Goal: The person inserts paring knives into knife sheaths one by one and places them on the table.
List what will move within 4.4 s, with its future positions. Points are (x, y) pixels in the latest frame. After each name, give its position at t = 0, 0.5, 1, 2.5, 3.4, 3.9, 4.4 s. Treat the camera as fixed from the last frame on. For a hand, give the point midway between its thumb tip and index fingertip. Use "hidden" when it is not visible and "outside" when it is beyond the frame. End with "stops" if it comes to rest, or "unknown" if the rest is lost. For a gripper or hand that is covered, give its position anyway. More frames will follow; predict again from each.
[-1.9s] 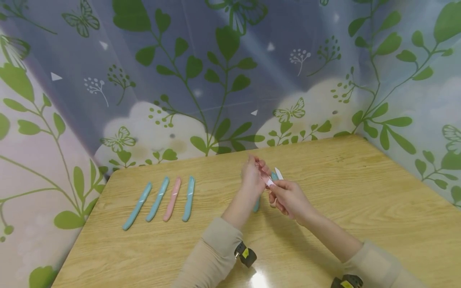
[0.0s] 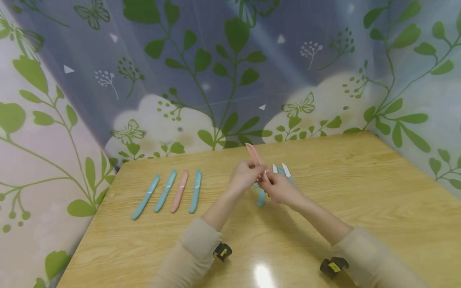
pink paring knife: (265, 178) (233, 176) (214, 193) stops
pink knife sheath: (254, 155) (229, 151) (216, 168) hidden (212, 179) stops
blue paring knife: (290, 177) (290, 177) (290, 177) (290, 177) (296, 183) (303, 182) (308, 182)
left hand: (263, 168) (235, 166) (219, 176) (226, 170) (281, 186) (287, 184) (293, 185)
right hand: (259, 183) (267, 179) (281, 174) (293, 174) (292, 180) (296, 182) (303, 182)

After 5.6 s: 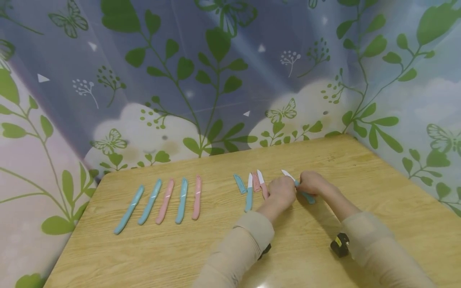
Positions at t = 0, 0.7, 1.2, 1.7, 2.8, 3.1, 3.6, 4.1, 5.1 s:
blue paring knife: (299, 187) (306, 186) (308, 177) (286, 189) (268, 198) stops
blue knife sheath: (288, 183) (296, 190) (279, 166) (259, 160) (249, 162) (249, 162) (248, 162) (247, 162) (252, 167)
left hand: (287, 188) (289, 193) (277, 170) (263, 157) (253, 154) (253, 154) (251, 154) (250, 154) (254, 157)
right hand: (299, 186) (306, 188) (303, 179) (282, 188) (263, 197) (262, 197) (261, 194) stops

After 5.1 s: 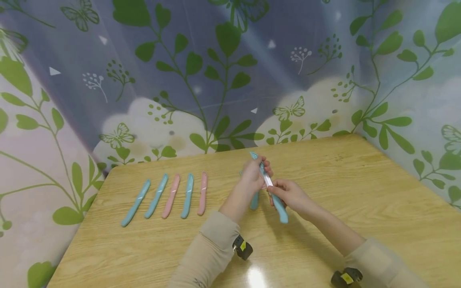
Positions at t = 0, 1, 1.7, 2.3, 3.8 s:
left hand: (261, 155) (265, 159) (267, 160) (268, 159) (269, 174)

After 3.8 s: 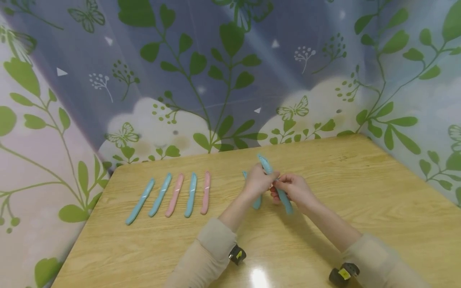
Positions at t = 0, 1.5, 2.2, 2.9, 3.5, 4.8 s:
blue paring knife: (279, 190) hidden (218, 193) stops
blue knife sheath: (266, 166) hidden hidden (217, 179) stops
pink paring knife: hidden (273, 186) (273, 186) (274, 186) (279, 185) (290, 187)
right hand: (272, 183) (278, 185) (277, 184) (273, 189) (279, 189) (290, 192)

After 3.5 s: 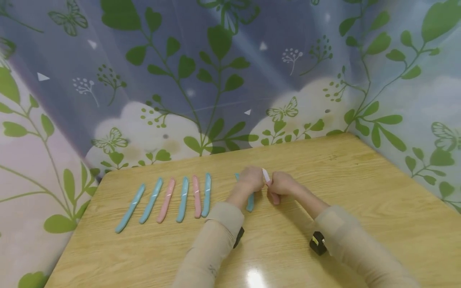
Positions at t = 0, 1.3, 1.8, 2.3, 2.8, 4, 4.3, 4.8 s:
pink paring knife: (271, 186) (282, 188) (286, 188) (290, 188) (295, 187) (283, 185) (278, 188) (270, 192)
pink knife sheath: hidden hidden hidden hidden (279, 186) (256, 161) (247, 161) (241, 160)
left hand: (258, 181) (268, 182) (271, 182) (271, 185) (276, 185) (260, 163) (253, 159) (244, 155)
right hand: (271, 190) (282, 193) (286, 192) (289, 190) (290, 185) (279, 181) (273, 183) (265, 187)

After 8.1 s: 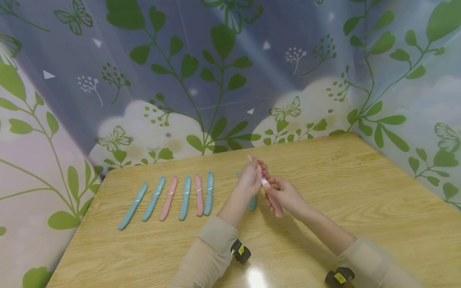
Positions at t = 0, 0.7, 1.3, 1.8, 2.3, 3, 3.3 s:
pink paring knife: (269, 190) (269, 191) (272, 187) (249, 187) (223, 187) (222, 196) (221, 199)
pink knife sheath: (257, 168) (261, 170) (263, 164) (253, 163) (229, 165) (224, 176) hidden
left hand: (257, 158) (262, 160) (269, 172) (253, 168) (231, 171) (228, 180) (227, 179)
right hand: (262, 184) (264, 185) (266, 181) (263, 184) (269, 182) stops

